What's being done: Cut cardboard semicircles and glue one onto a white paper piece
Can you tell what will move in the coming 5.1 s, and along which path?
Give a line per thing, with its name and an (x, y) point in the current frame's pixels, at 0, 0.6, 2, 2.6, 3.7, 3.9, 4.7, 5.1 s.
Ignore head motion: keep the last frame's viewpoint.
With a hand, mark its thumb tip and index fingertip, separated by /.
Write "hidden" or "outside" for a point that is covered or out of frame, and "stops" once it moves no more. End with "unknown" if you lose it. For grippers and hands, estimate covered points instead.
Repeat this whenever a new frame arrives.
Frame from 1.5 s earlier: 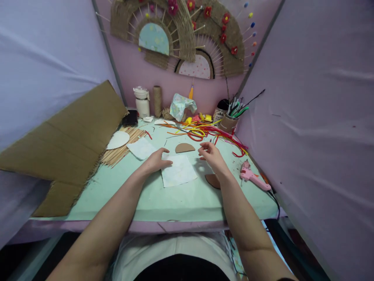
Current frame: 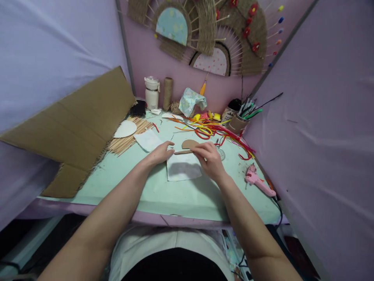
white patterned paper piece: (183, 166) (178, 161) (185, 170) (185, 170) (186, 170) (187, 167) (191, 165) (192, 166)
brown cardboard semicircle: (183, 152) (179, 169) (185, 163) (184, 164) (184, 162) (182, 155) (185, 160) (185, 163)
left hand: (173, 151)/(174, 145) (174, 155)/(173, 143) (183, 165)/(183, 157) (183, 169)/(185, 160) (181, 168)/(185, 156) (186, 160)/(180, 152) (193, 169)/(187, 152) (191, 175)/(188, 157)
right hand: (194, 153)/(187, 151) (185, 174)/(183, 163) (196, 158)/(192, 157) (197, 163)/(192, 161) stops

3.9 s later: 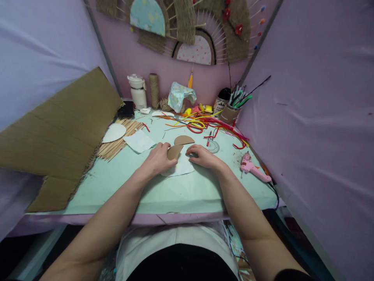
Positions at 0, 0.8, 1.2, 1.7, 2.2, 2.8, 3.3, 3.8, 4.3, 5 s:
brown cardboard semicircle: (174, 152) (178, 157) (178, 160) (176, 160) (179, 156) (179, 157) (178, 158) (178, 158) (177, 157) (175, 161)
left hand: (178, 157)/(172, 149) (186, 165)/(179, 148) (185, 171)/(181, 153) (167, 151)/(163, 146) (188, 159)/(175, 150) (184, 160)/(173, 152) (186, 162)/(174, 153) (186, 162)/(174, 153) (186, 161)/(173, 153) (168, 151)/(159, 146)

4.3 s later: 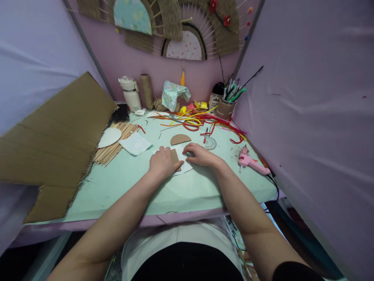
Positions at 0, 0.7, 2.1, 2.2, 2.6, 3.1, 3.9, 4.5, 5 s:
white patterned paper piece: (182, 160) (175, 161) (174, 162) (174, 162) (178, 170) (186, 156) (187, 151) (184, 164) (184, 166)
brown cardboard semicircle: (174, 157) (172, 161) (172, 161) (172, 161) (179, 168) (181, 156) (185, 149) (184, 162) (184, 166)
left hand: (183, 160)/(170, 153) (164, 151)/(155, 147) (173, 160)/(167, 151) (173, 160)/(168, 152) (181, 162)/(180, 150) (165, 133)/(184, 150) (173, 144)/(181, 138) (178, 163)/(177, 144) (179, 165)/(178, 146)
right hand: (187, 159)/(182, 155) (187, 160)/(182, 156) (185, 151)/(183, 150) (185, 150)/(183, 148) (179, 157)/(178, 147) (185, 148)/(186, 146) (192, 143)/(194, 142) (192, 164)/(196, 161) (196, 165)/(197, 160)

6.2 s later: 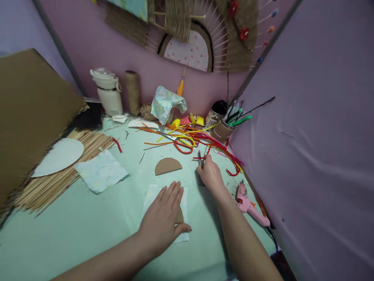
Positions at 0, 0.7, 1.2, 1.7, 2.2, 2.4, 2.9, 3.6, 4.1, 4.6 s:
clear plastic protractor: (200, 180) (200, 180) (200, 180) (204, 173) (202, 173) (193, 179) (165, 204) (165, 209) (166, 210) (167, 212)
red and white pen: (200, 158) (212, 143) (229, 146) (211, 169) (208, 172) (206, 174) (170, 193) (175, 210) (177, 207) (178, 207)
left hand: (191, 226)/(184, 189) (188, 226)/(180, 184) (186, 218)/(182, 186) (185, 209)/(180, 184) (177, 193)/(175, 177) (164, 176)/(163, 166) (159, 204)/(162, 195) (153, 210)/(158, 202) (153, 220)/(160, 207) (152, 220)/(157, 210)
right hand: (202, 166)/(203, 160) (220, 159)/(219, 153) (224, 157)/(230, 148) (200, 173)/(212, 170) (203, 178)/(208, 172) (200, 177)/(198, 174) (166, 210)/(165, 191) (176, 221)/(169, 200) (176, 221)/(171, 201) (179, 221)/(171, 200)

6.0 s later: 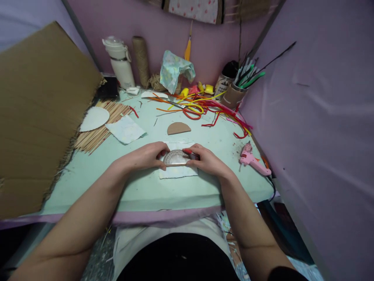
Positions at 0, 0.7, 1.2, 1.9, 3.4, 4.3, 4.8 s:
red and white pen: (190, 153) (192, 150) (198, 153) (198, 156) (188, 156) (197, 149) (217, 169)
left hand: (167, 166)/(168, 155) (168, 166)/(176, 154) (169, 166)/(175, 154) (169, 166)/(175, 154) (166, 159)/(175, 154) (172, 160)/(180, 158) (173, 160)/(180, 157)
right hand: (187, 163)/(182, 152) (190, 157)/(184, 149) (196, 159)/(194, 160) (194, 161)/(197, 164) (183, 163)/(181, 155) (188, 154)/(189, 144) (227, 151)/(207, 163)

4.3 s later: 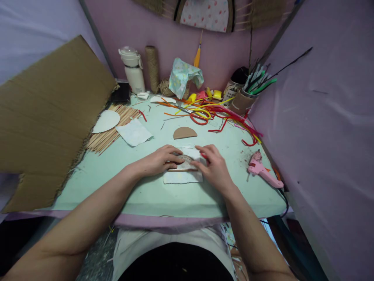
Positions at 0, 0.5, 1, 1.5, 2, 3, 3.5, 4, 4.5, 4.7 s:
red and white pen: (203, 155) (223, 178) (214, 170) (206, 170) (208, 170) (194, 177) (232, 175) (204, 185) (198, 185) (198, 184)
right hand: (193, 160)/(195, 149) (234, 159)/(212, 170) (204, 167)/(204, 167) (200, 167)/(196, 158) (203, 166)/(199, 162) (190, 173)/(183, 166) (227, 169)/(223, 159) (194, 176)/(191, 177) (189, 177)/(185, 178) (189, 177)/(185, 178)

